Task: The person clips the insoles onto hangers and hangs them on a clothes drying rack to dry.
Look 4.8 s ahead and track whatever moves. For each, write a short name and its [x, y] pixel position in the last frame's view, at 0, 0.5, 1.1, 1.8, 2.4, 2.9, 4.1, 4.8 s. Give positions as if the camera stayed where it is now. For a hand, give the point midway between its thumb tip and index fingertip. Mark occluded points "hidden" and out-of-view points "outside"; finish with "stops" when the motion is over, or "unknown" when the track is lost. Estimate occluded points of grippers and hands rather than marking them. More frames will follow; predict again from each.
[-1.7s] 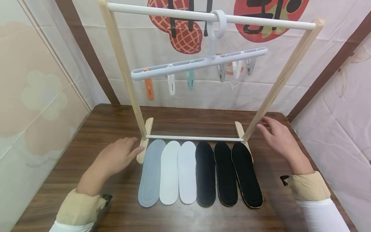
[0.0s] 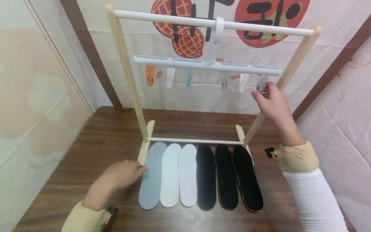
blue-gray insole: [152, 176] [152, 176] [152, 175] [156, 174] [152, 173] [150, 168] [181, 160] [196, 156]
left hand: [138, 170] [138, 174] [138, 174] [144, 172] [140, 170] [138, 165] [167, 157] [181, 154]
right hand: [249, 87] [251, 79] [249, 83] stops

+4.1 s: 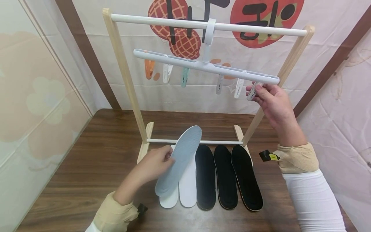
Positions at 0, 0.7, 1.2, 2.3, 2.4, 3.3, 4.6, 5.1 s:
blue-gray insole: [180, 160] [195, 157] [199, 156] [210, 153] [211, 153] [220, 148] [229, 139] [232, 138]
left hand: [165, 158] [179, 155] [183, 154] [195, 152] [196, 152] [204, 147] [213, 139] [216, 138]

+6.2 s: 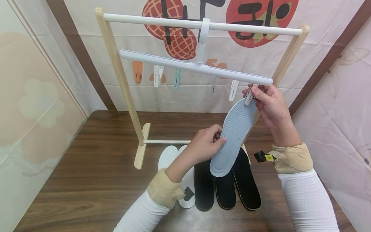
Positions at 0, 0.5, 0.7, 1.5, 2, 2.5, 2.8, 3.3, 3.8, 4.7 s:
blue-gray insole: [233, 137] [235, 137] [235, 136] [234, 133] [234, 128] [238, 126] stops
left hand: [217, 138] [219, 138] [219, 138] [213, 141] [210, 142] [202, 143] [197, 144] [186, 146] [171, 150] [154, 167]

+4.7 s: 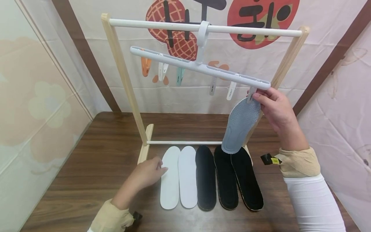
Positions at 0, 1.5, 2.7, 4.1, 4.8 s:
left hand: [157, 166] [156, 174] [158, 169] stops
right hand: [244, 91] [247, 95] [247, 101] [231, 94] [228, 89]

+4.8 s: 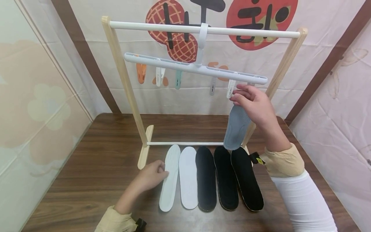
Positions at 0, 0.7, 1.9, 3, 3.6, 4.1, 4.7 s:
white insole: [170, 178] [169, 178] [167, 177] [170, 173] [176, 169] [183, 164] [190, 161]
left hand: [159, 170] [158, 171] [155, 170] [157, 166] [163, 162] [170, 160] [175, 157]
right hand: [227, 90] [225, 87] [220, 81] stops

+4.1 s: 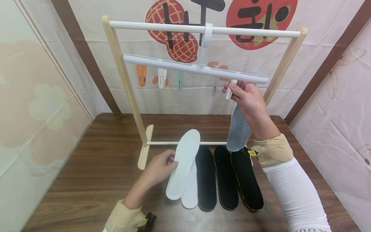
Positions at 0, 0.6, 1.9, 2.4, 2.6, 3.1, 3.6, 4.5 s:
white insole: [183, 164] [190, 160] [201, 147] [206, 142] [207, 141] [211, 137] [213, 135] [216, 130]
left hand: [170, 159] [175, 156] [187, 144] [192, 139] [193, 138] [196, 135] [199, 133] [201, 129]

